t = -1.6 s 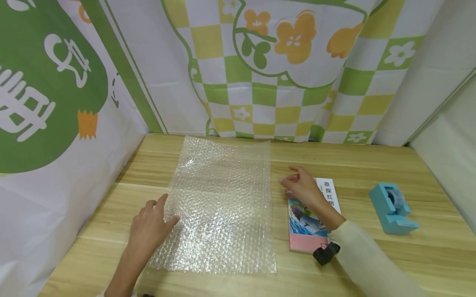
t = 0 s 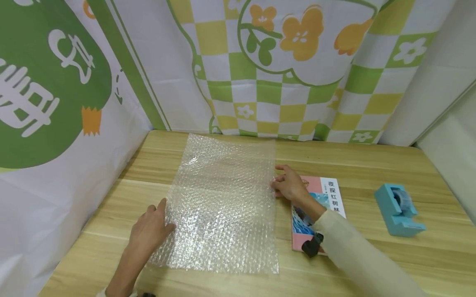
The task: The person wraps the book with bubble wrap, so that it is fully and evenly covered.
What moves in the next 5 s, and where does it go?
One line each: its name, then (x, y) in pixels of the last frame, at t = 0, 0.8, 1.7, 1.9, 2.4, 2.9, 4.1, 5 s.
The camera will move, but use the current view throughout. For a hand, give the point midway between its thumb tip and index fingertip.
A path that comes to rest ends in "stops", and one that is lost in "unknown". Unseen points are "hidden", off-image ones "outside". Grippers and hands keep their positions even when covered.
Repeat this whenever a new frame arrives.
left hand: (173, 212) (172, 212) (172, 210) (172, 210) (171, 207) (172, 205) (172, 200) (171, 199)
right hand: (277, 175) (277, 178) (278, 183) (278, 183) (277, 185) (278, 187) (278, 191) (277, 192)

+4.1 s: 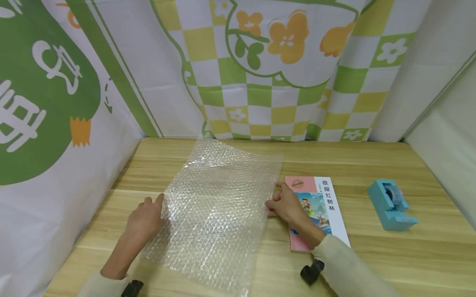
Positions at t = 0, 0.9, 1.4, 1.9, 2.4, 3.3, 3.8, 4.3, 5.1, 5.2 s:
left hand: (167, 208) (167, 207) (166, 206) (165, 205) (167, 204) (201, 197) (229, 196) (253, 192) (277, 189) (280, 189)
right hand: (274, 193) (272, 194) (271, 195) (271, 195) (272, 192) (280, 187) (289, 184) (301, 182) (318, 184) (322, 183)

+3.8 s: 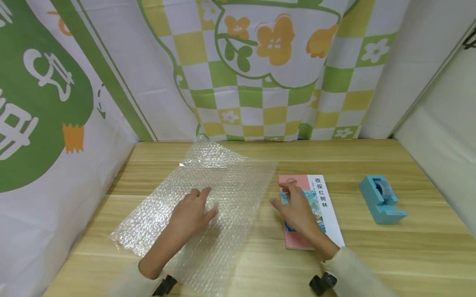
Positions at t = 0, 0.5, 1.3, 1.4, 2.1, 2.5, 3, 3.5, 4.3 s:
left hand: (216, 199) (240, 196) (264, 194) (267, 195) (278, 200) (284, 205) (285, 215) (287, 219) (291, 223)
right hand: (278, 191) (291, 189) (309, 192) (313, 192) (331, 196) (334, 195) (333, 197) (330, 202) (327, 204)

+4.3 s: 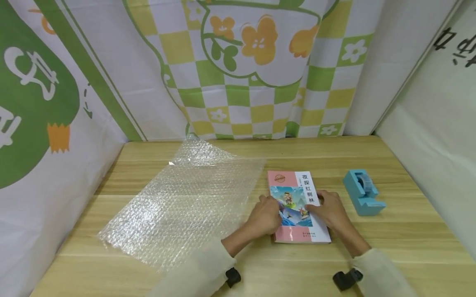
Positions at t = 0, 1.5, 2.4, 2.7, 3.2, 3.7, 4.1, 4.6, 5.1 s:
pink and white paperback book: (297, 206) (303, 199) (303, 197) (299, 195) (286, 192) (272, 191) (261, 190) (253, 190) (245, 190)
left hand: (278, 217) (283, 195) (281, 193) (278, 189) (266, 187) (252, 186) (242, 186) (234, 186) (226, 187)
right hand: (313, 199) (321, 192) (322, 187) (323, 185) (311, 183) (297, 180) (286, 181) (278, 181) (270, 181)

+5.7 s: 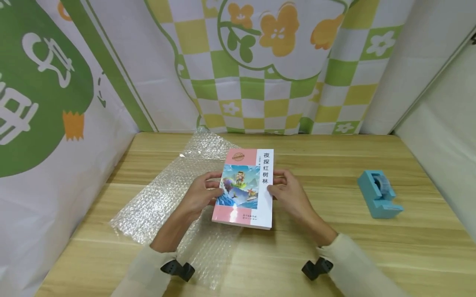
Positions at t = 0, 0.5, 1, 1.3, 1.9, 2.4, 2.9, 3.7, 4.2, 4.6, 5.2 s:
pink and white paperback book: (245, 186) (238, 187) (232, 187) (227, 186) (219, 186) (213, 185) (208, 186) (203, 186) stops
left hand: (227, 183) (220, 184) (214, 185) (209, 183) (203, 184) (197, 183) (193, 184) (188, 185) (188, 185) (188, 183) (192, 181)
right hand: (273, 179) (265, 177) (258, 178) (253, 178) (244, 179) (238, 179) (232, 180) (226, 181) (226, 182) (226, 182) (226, 178)

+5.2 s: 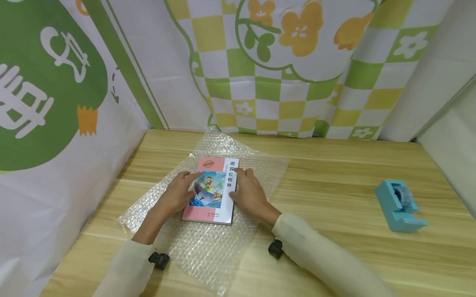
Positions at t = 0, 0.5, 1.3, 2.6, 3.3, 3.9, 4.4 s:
right hand: (237, 180) (230, 188) (220, 262) (218, 219) (221, 194) (226, 185) (228, 185)

